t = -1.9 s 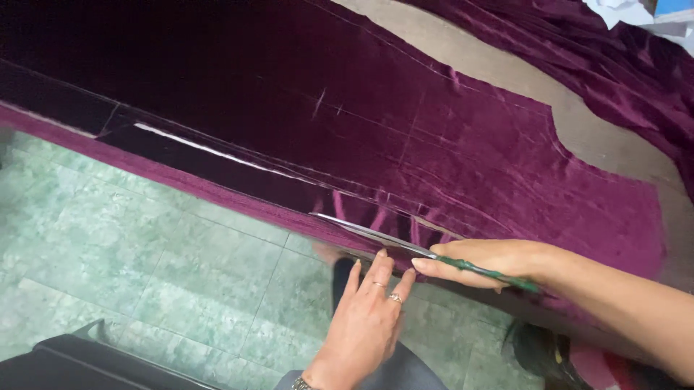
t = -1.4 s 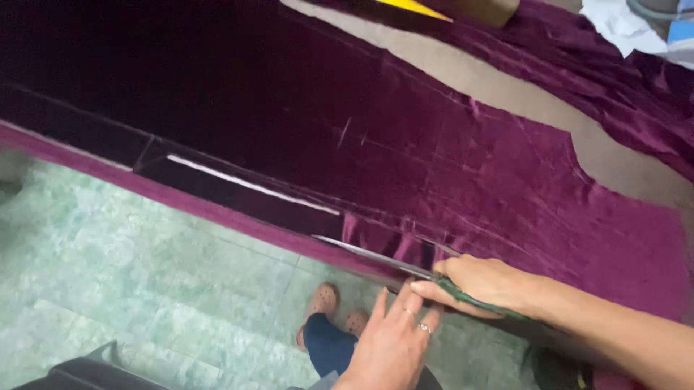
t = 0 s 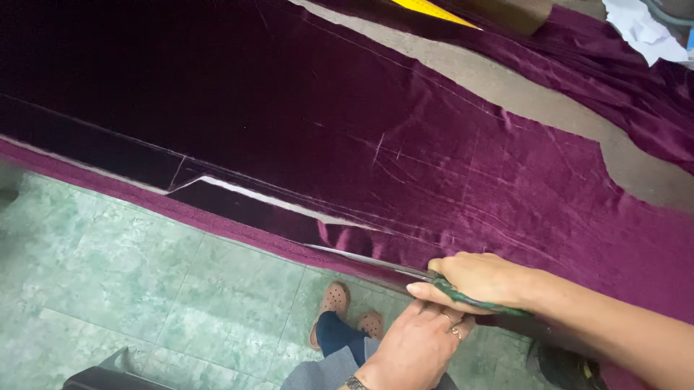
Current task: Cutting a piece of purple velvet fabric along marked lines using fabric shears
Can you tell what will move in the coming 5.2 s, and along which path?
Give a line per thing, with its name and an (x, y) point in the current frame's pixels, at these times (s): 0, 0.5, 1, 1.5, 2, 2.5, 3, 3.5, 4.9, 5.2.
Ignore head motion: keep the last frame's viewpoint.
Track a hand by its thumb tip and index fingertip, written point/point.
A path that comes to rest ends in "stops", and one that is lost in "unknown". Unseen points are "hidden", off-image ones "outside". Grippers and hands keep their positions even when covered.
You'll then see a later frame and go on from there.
green-handled fabric shears: (425, 276) (428, 272) (419, 273) (420, 271) (393, 269) (393, 270) (375, 271) (358, 269) (371, 261) (372, 266)
narrow purple velvet strip: (201, 220) (157, 203) (144, 201) (131, 198) (114, 196) (94, 183) (76, 178) (45, 164) (34, 165) (42, 169)
left hand: (444, 358)/(473, 312) (306, 283)/(294, 252) (294, 281)/(295, 253) (298, 284)/(293, 252) (294, 282)/(279, 247) (262, 272)/(274, 242) (270, 278)/(259, 240) (249, 266)/(242, 236) (255, 240)/(254, 247) (261, 245)/(258, 251)
right hand: (411, 288)/(448, 292) (414, 284)/(450, 290) (403, 285)/(435, 288) (408, 285)/(440, 291) (378, 281)/(415, 289) (382, 284)/(410, 291) (360, 285)/(389, 288) (347, 286)/(374, 292) (364, 277)/(375, 271) (370, 283)/(379, 260)

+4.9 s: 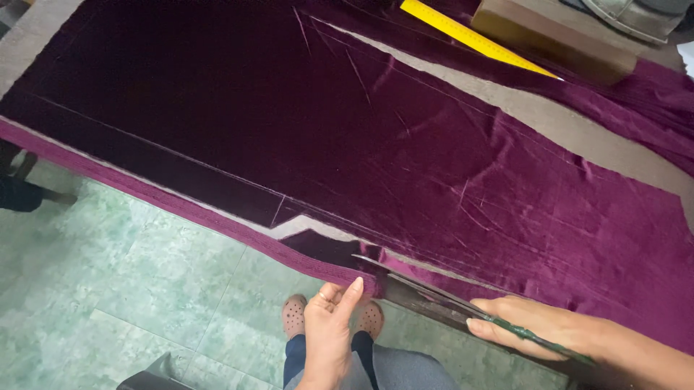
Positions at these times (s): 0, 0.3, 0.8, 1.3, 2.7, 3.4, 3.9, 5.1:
green-handled fabric shears: (472, 310) (472, 315) (465, 312) (474, 322) (419, 302) (423, 302) (422, 299) (487, 266)
narrow purple velvet strip: (190, 212) (193, 215) (198, 217) (197, 218) (205, 218) (198, 216) (201, 217) (359, 307)
left hand: (360, 282)/(358, 289) (364, 286)/(359, 292) (373, 287)/(358, 300) (372, 292)/(353, 305) (394, 304)/(393, 298) (337, 271)/(340, 272) (343, 270)/(340, 277) (407, 329)/(375, 246)
right hand: (471, 328)/(470, 318) (479, 336)/(472, 306) (462, 332)/(483, 328) (482, 339)/(471, 317) (415, 318)/(420, 330) (414, 319)/(436, 326) (407, 310)/(443, 318) (488, 316)/(512, 309)

